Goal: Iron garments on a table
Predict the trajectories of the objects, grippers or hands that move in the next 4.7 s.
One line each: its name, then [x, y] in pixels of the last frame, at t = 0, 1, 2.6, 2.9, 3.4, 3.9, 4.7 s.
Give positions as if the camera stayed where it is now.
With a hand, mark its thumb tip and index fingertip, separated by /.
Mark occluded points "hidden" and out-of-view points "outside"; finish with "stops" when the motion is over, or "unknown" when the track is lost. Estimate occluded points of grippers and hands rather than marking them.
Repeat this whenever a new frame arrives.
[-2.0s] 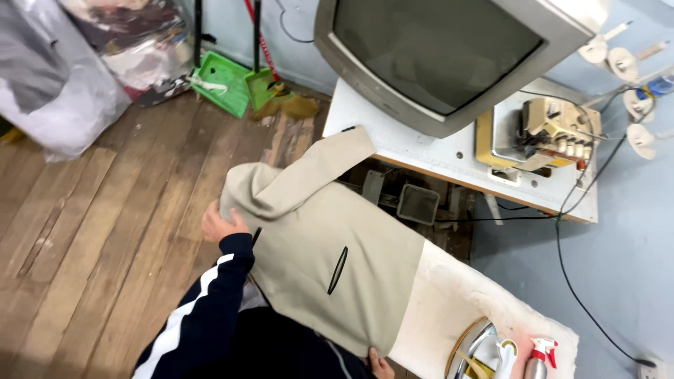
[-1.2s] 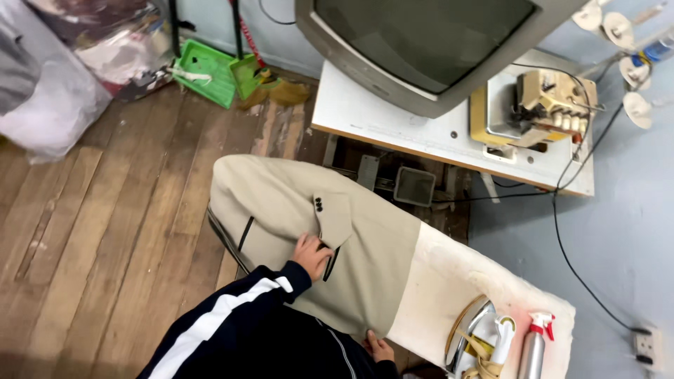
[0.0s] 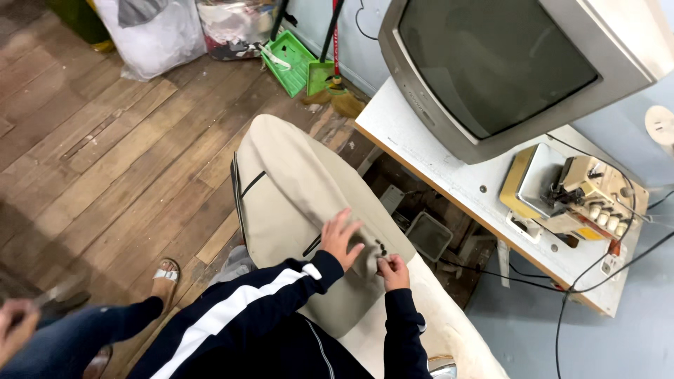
beige suit jacket: [311, 211] [317, 224] [307, 229] [309, 228] [307, 218] [309, 215] [319, 206]
white-handled clothes iron: [442, 368] [442, 368] [442, 368] [442, 368] [442, 368] [442, 368] outside
left hand: [363, 243]/[362, 223] [324, 270]/[321, 272] [259, 251]/[241, 242] [257, 248]/[242, 237] [251, 167]/[242, 169] [272, 150]/[272, 132] [352, 239]/[345, 202]
right hand: [378, 259]/[382, 258] [392, 273]/[390, 269] unknown

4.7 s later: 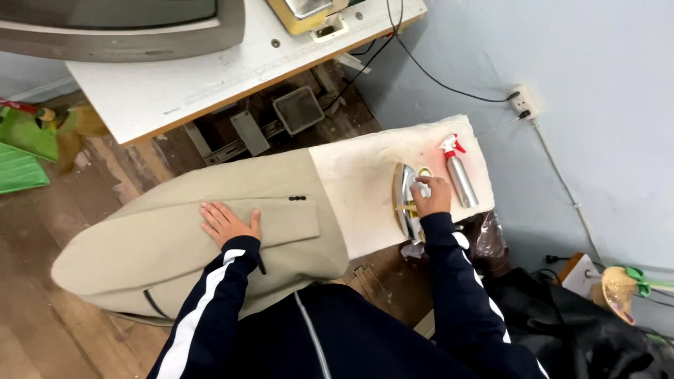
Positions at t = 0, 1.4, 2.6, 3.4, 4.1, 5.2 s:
beige suit jacket: [205, 240] [223, 239] [184, 248] [225, 202] [209, 235] [209, 235]
white-handled clothes iron: [413, 202] [410, 209] [112, 257] [98, 270] [279, 225] [279, 218]
left hand: [258, 212]/[214, 203] [296, 214]/[284, 201] [195, 292]/[154, 284] [172, 285]/[138, 294] [185, 265]/[194, 269] [210, 250]/[213, 257]
right hand: [410, 187]/[417, 178] [407, 202]/[413, 204] [101, 258]/[124, 243] [96, 278]/[120, 257] [279, 226]/[290, 218] [269, 219]/[288, 213]

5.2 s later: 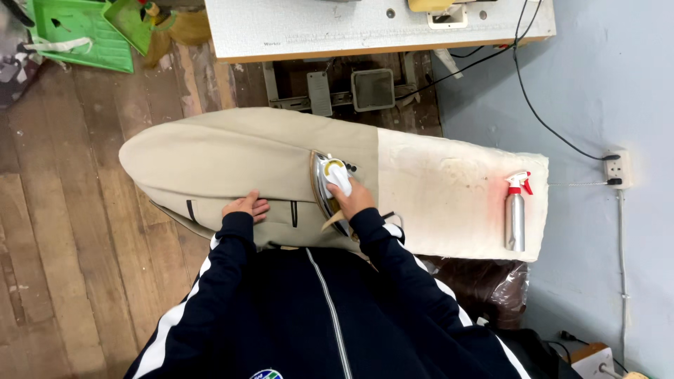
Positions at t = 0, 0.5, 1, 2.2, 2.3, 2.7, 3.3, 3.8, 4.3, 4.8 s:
beige suit jacket: [258, 174] [258, 174] [258, 174] [239, 199] [241, 198] [219, 190] stops
white-handled clothes iron: [334, 187] [373, 203] [389, 213] [262, 196] [267, 195] [250, 198] [373, 213] [298, 174] [207, 147] [303, 164]
left hand: [258, 190]/[257, 198] [261, 193]/[259, 199] [274, 198]/[273, 201] [228, 236]/[216, 240] [229, 234]/[215, 240] [194, 220]/[176, 207] [274, 212]/[269, 189] [270, 221]/[258, 196] [276, 215]/[274, 197] [264, 210]/[272, 201]
right hand: [326, 184]/[343, 186] [371, 198]/[385, 198] [379, 207]/[393, 203] [257, 205]/[275, 192] [262, 204]/[281, 192] [246, 208]/[267, 193] [376, 215]/[384, 207] [291, 176]/[309, 165] [192, 139]/[214, 141] [291, 152]/[311, 156]

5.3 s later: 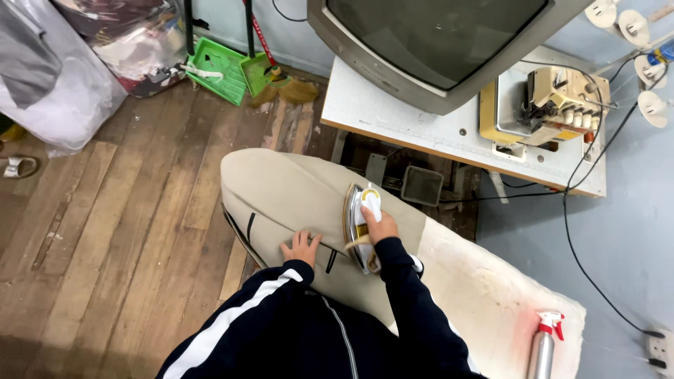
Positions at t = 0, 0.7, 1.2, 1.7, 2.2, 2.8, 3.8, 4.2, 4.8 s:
beige suit jacket: [311, 211] [311, 211] [311, 211] [290, 237] [291, 228] [277, 232] [307, 215] [321, 212] [326, 225]
white-handled clothes iron: [363, 219] [320, 206] [309, 214] [292, 181] [303, 185] [265, 178] [343, 243] [413, 319] [449, 329]
left hand: [306, 256]/[318, 239] [309, 267]/[317, 246] [271, 216]/[243, 201] [265, 214]/[235, 205] [248, 202]/[235, 206] [236, 199]/[225, 224] [217, 196]/[212, 194] [340, 251]/[347, 242] [343, 258]/[347, 258]
right hand: [360, 209]/[369, 219] [313, 201]/[329, 200] [308, 212]/[322, 206] [285, 174]/[305, 176] [294, 176]/[314, 180] [255, 176]/[275, 178] [340, 242]/[355, 239] [410, 310]/[423, 320] [451, 325]/[455, 332]

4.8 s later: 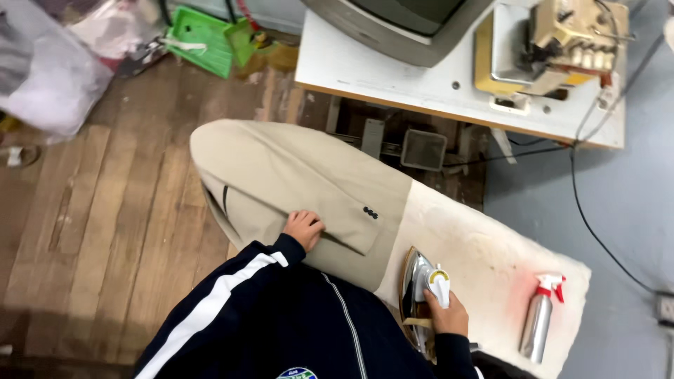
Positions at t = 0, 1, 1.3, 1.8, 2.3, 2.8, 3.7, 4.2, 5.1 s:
white-handled clothes iron: [425, 295] [286, 172] [260, 150] [311, 176] [258, 146] [287, 163] [243, 125] [304, 161] [289, 153]
left hand: [317, 227]/[320, 228] [337, 272]/[345, 246] [339, 278]/[349, 250] [309, 243]/[305, 215] [312, 250]/[315, 222] [293, 223]/[291, 202] [281, 238]/[287, 209] [281, 238]/[283, 210] [284, 239]/[291, 218]
right hand: [427, 290]/[433, 297] [280, 169]/[295, 164] [252, 148]/[264, 139] [304, 173]/[313, 167] [251, 141]/[264, 135] [284, 161]/[300, 156] [237, 117]/[254, 118] [299, 157]/[318, 156] [287, 151]/[302, 143]

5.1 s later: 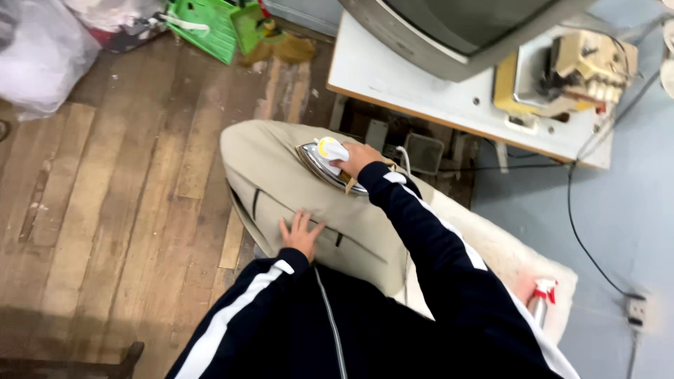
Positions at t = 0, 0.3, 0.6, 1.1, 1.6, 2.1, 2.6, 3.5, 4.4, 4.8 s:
white-handled clothes iron: [330, 162] [391, 186] [429, 227] [432, 272] [373, 222] [376, 233] [327, 191] [324, 188] [241, 148] [242, 151]
left hand: [314, 246]/[322, 225] [322, 246]/[326, 221] [359, 259]/[367, 231] [364, 238]/[370, 229] [307, 232]/[305, 207] [303, 219]/[303, 205] [282, 207]/[281, 190] [258, 171]/[252, 178] [264, 195]/[251, 199] [265, 190]/[257, 193]
right hand: [330, 160]/[342, 153] [392, 185]/[404, 181] [429, 225]/[441, 223] [435, 275]/[437, 271] [367, 214]/[379, 216] [369, 227]/[382, 228] [320, 189]/[337, 190] [313, 184]/[332, 185] [222, 147]/[252, 148] [224, 148]/[253, 153]

